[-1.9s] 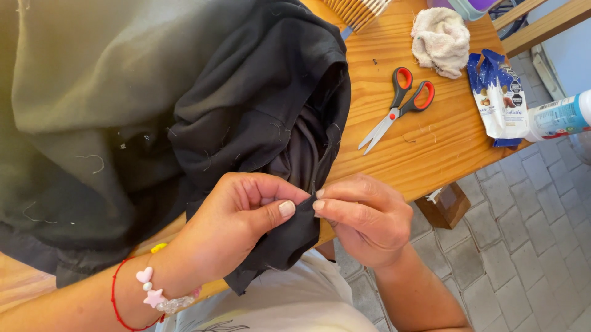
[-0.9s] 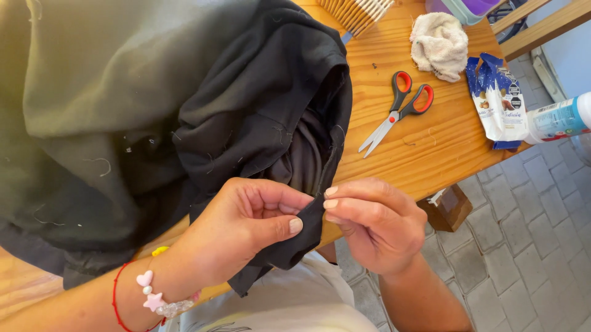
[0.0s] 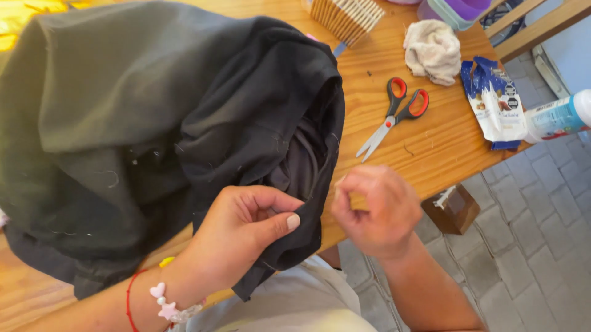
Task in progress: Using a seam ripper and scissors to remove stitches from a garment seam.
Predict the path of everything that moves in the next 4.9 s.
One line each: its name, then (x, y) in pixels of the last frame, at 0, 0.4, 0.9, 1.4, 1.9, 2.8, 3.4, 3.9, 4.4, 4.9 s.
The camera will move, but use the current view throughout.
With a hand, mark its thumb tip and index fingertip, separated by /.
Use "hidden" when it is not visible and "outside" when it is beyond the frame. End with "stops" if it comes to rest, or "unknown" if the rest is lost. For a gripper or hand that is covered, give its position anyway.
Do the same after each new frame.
left hand: (300, 220)/(308, 214) (303, 222)/(314, 215) (299, 226)/(307, 215) (295, 222)/(309, 216) (295, 224)/(311, 221) (287, 220)/(305, 222) (290, 206)/(293, 217) (286, 224)/(291, 227) (294, 234)/(281, 247) (290, 231)/(273, 257)
right hand: (343, 187)/(346, 184) (318, 211)/(314, 208) (310, 212)/(308, 211) (326, 198)/(329, 203) (320, 207)/(318, 207) (350, 178)/(352, 188) (363, 190)/(362, 190) (326, 206)/(311, 210) (303, 223)/(306, 225) (316, 217)/(311, 232)

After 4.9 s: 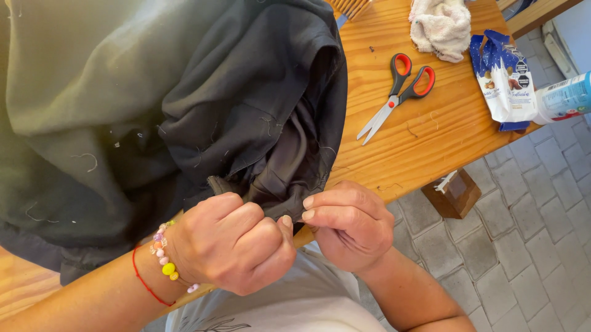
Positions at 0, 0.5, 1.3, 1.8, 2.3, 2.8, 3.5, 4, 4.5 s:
left hand: (287, 217)/(269, 244) (292, 229)/(271, 239) (291, 229)/(271, 237) (293, 235)/(268, 243) (286, 214)/(269, 228) (286, 215)/(267, 233) (290, 204)/(280, 214) (300, 222)/(287, 225) (299, 205)/(298, 192)
right hand: (314, 202)/(310, 218) (292, 216)/(292, 198) (312, 179)/(313, 184) (298, 206)/(296, 207) (309, 192)/(307, 196) (325, 185)/(305, 172) (309, 200)/(304, 199) (312, 202)/(310, 210) (326, 196)/(313, 162)

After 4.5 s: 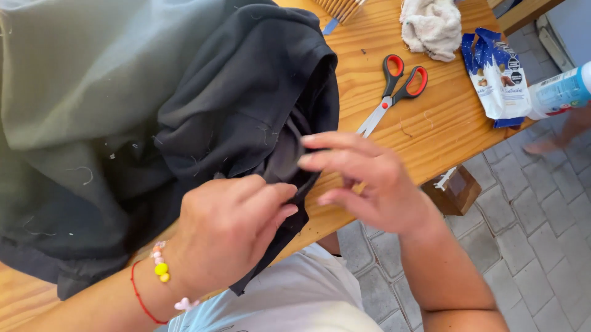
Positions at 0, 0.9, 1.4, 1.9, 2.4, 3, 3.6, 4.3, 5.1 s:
left hand: (292, 208)/(291, 195) (287, 198)/(301, 201) (289, 200)/(299, 204) (288, 199)/(299, 204) (287, 205)/(295, 214) (284, 201)/(296, 213) (283, 203)/(299, 207) (286, 207)/(282, 221) (292, 226)/(291, 218)
right hand: (319, 198)/(305, 164) (299, 205)/(301, 200) (297, 205)/(308, 195) (303, 206)/(308, 200) (300, 202)/(297, 199) (332, 178)/(332, 180) (312, 201)/(312, 204) (326, 206)/(310, 215) (322, 202)/(312, 197)

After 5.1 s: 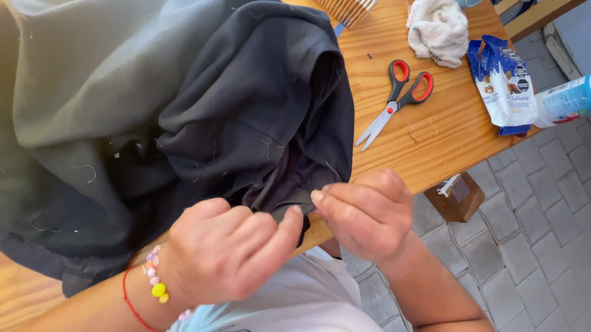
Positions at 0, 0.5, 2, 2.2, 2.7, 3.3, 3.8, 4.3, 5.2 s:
left hand: (296, 227)/(295, 218) (292, 234)/(279, 248) (293, 247)/(259, 264) (291, 240)/(259, 262) (295, 243)/(269, 255) (294, 226)/(287, 229) (298, 242)/(278, 258) (288, 239)/(272, 259) (281, 234)/(261, 257)
right hand: (325, 204)/(316, 198) (305, 229)/(308, 225) (305, 219)/(296, 217) (291, 224)/(303, 224) (314, 203)/(303, 203) (330, 208)/(329, 215) (319, 213)/(309, 221) (316, 226)/(310, 232) (302, 226)/(300, 222)

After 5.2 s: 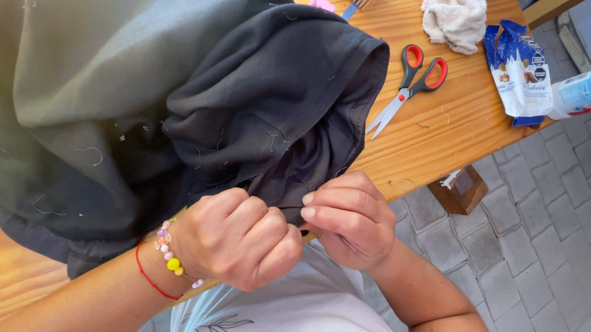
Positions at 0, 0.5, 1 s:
left hand: (289, 223)/(268, 246) (292, 204)/(265, 233) (297, 213)/(275, 232)
right hand: (310, 216)/(308, 212) (323, 212)/(313, 213) (308, 209)/(306, 217)

